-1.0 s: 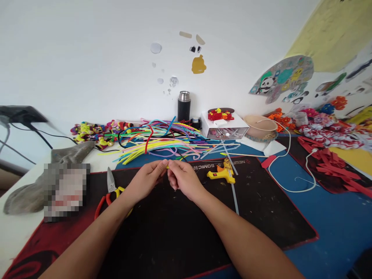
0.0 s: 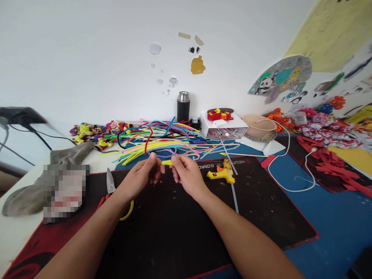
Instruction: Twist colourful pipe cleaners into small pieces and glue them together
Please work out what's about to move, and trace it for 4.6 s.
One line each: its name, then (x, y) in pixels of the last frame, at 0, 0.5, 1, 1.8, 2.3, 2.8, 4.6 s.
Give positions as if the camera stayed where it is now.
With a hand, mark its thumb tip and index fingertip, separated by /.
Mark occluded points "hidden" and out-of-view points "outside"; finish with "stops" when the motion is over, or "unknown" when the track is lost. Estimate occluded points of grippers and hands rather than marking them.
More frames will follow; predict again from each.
small folded yellow pipe cleaner piece: (167, 163) (167, 162) (167, 162) (167, 161) (169, 163) (169, 164) (161, 174)
left hand: (159, 155)/(164, 172) (166, 160)/(160, 172) (169, 164)/(163, 173) (167, 160)/(163, 168) (170, 163)/(167, 169) (171, 165)/(169, 169) unknown
right hand: (171, 155)/(172, 168) (169, 158)/(170, 168) (168, 159)/(171, 169) (173, 153)/(167, 167) (171, 155)/(171, 168) (171, 156)/(172, 168) (165, 168)/(171, 177)

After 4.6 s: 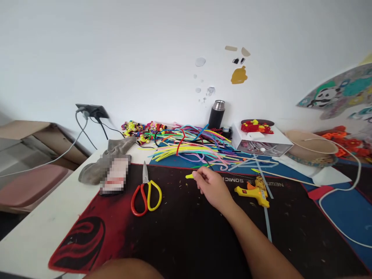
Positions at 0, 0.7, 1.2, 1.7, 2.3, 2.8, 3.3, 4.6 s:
small folded yellow pipe cleaner piece: (190, 177) (192, 186) stops
long yellow pipe cleaner: hidden hidden hidden hidden hidden (174, 148) hidden (197, 160)
right hand: (194, 172)/(198, 182) (195, 182)/(196, 182) (195, 177)/(193, 179) (192, 176)/(189, 178) (183, 168)/(182, 161) (184, 152)/(183, 151) (190, 151)/(188, 150) (218, 156)/(211, 166)

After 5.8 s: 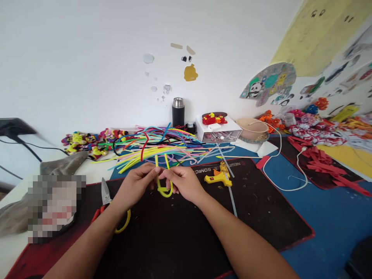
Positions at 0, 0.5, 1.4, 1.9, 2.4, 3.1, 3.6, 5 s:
long yellow pipe cleaner: (166, 195) (163, 204) (166, 202) (162, 206) (150, 201) (168, 168) (168, 181) (167, 216)
left hand: (163, 168)/(162, 178) (163, 172)/(163, 174) (164, 173)/(163, 172) (162, 171)/(165, 173) (162, 167)/(159, 176) (162, 176)/(163, 180) (171, 172)/(171, 174) (174, 179)/(171, 188)
right hand: (163, 169)/(159, 178) (160, 173)/(157, 185) (160, 173)/(160, 184) (157, 177)/(158, 188) (166, 167)/(165, 175) (164, 170)/(168, 174) (169, 164)/(172, 171) (166, 168)/(166, 171)

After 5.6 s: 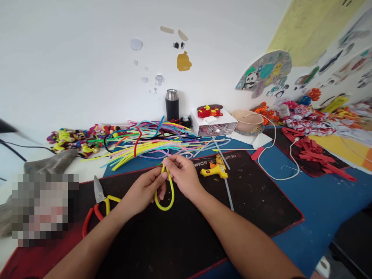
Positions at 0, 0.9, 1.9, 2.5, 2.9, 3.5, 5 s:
long yellow pipe cleaner: (165, 208) (171, 161) (169, 161) (170, 162) (170, 162) (164, 168) (162, 158)
left hand: (171, 174)/(167, 184) (162, 169)/(160, 177) (159, 167)/(159, 171) (163, 175)/(163, 171) (162, 177)/(161, 171) (158, 182)/(159, 181) (152, 173)/(151, 172)
right hand: (163, 159)/(164, 166) (185, 145)/(185, 152) (184, 145)/(184, 152) (184, 145)/(184, 152) (183, 145)/(184, 152) (175, 150)/(177, 157) (216, 172)/(220, 168)

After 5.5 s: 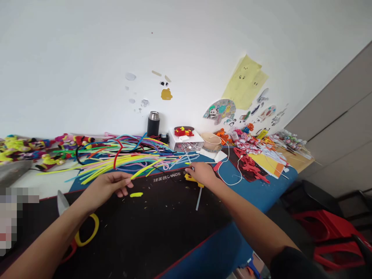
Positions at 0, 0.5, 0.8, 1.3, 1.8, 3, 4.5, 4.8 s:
long yellow pipe cleaner: (145, 169) (147, 170) (148, 170) (148, 170) (149, 168) (155, 167) (151, 171) (151, 170)
left hand: (135, 181)/(132, 183) (137, 181)/(134, 183) (138, 181)/(136, 182) (139, 181)/(137, 182) (142, 181)/(139, 182) (134, 163)/(135, 153) (118, 162)/(129, 157) (132, 169)/(139, 165)
right hand: (187, 170)/(191, 172) (188, 163)/(191, 167) (194, 157)/(193, 162) (196, 154)/(196, 154) (154, 169)/(150, 171) (147, 163)/(142, 180) (143, 166)/(138, 183) (142, 166)/(137, 184)

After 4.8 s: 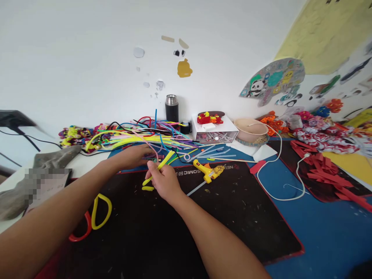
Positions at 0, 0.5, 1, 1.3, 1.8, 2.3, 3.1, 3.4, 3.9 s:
long yellow pipe cleaner: (161, 165) (160, 165) (160, 165) (160, 165) (165, 162) (157, 164) (146, 165) (141, 168) (133, 185)
left hand: (148, 159)/(157, 155) (153, 154)/(154, 156) (157, 138)/(155, 140) (163, 146)/(165, 147) (152, 174)/(151, 183) (143, 176)/(140, 190) (131, 168)/(131, 175) (122, 165)/(127, 161) (126, 167)/(133, 168)
right hand: (149, 160)/(146, 178) (148, 160)/(145, 179) (146, 162)/(145, 180) (147, 160)/(145, 179) (152, 156)/(150, 174) (151, 158)/(145, 170) (150, 158)/(147, 161) (146, 162)/(144, 166) (135, 173)/(135, 184)

